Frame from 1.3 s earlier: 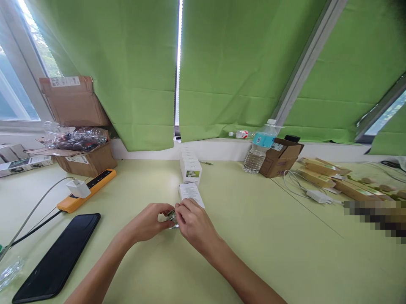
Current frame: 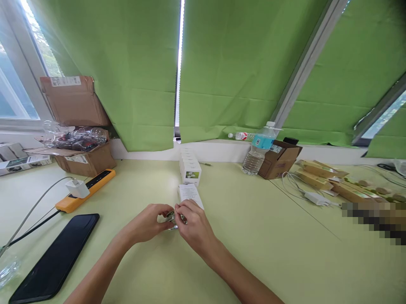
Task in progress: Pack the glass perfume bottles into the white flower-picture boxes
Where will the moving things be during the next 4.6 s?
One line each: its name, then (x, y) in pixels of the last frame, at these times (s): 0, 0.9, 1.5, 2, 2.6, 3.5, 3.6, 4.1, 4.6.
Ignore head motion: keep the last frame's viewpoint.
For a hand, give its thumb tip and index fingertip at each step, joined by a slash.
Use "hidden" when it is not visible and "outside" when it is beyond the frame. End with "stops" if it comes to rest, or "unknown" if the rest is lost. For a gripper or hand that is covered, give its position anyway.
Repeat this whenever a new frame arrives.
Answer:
round glass perfume bottle: (173, 220) (172, 220) (172, 220) (177, 219) (177, 219) (177, 219) (177, 219) (178, 218) (183, 219)
silver perfume cap: (183, 218) (183, 218) (182, 213) (198, 211) (197, 210) (197, 211) (196, 212) (196, 211) (187, 209)
small metal spray nozzle: hidden hidden hidden (149, 223) (160, 196) (174, 208) (174, 209) (178, 206) hidden
left hand: (173, 223)/(171, 226) (173, 222)/(172, 224) (174, 223)/(175, 223) (155, 211)/(154, 206) (164, 200)/(164, 192) (178, 211)/(181, 207) (178, 211)/(181, 209) (177, 222)/(178, 204) (180, 221)/(180, 218)
right hand: (179, 212)/(175, 219) (179, 211)/(174, 213) (176, 213)/(174, 201) (191, 204)/(185, 201) (193, 208)/(187, 205) (192, 207)/(188, 211) (192, 207)/(188, 211) (195, 211)/(187, 207) (185, 220)/(188, 219)

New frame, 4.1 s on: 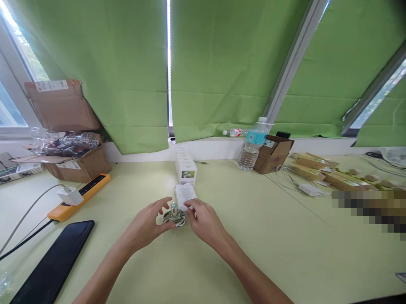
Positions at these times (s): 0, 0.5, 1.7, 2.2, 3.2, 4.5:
round glass perfume bottle: (174, 219) (180, 219) (192, 205) (196, 202) (189, 198) (186, 209)
white flower-picture box: (186, 195) (186, 195) (178, 199) (177, 207) (185, 218) (185, 216)
silver perfume cap: (192, 210) (183, 209) (198, 189) (203, 186) (207, 192) (194, 201)
left hand: (173, 223)/(174, 204) (176, 222)/(176, 219) (175, 205)/(166, 192) (174, 204)/(168, 188) (179, 218)/(187, 211) (182, 220)/(186, 205)
right hand: (191, 210)/(183, 206) (181, 220)/(184, 218) (197, 196)/(191, 199) (201, 195)/(194, 194) (199, 202)/(195, 192) (191, 210)/(186, 203)

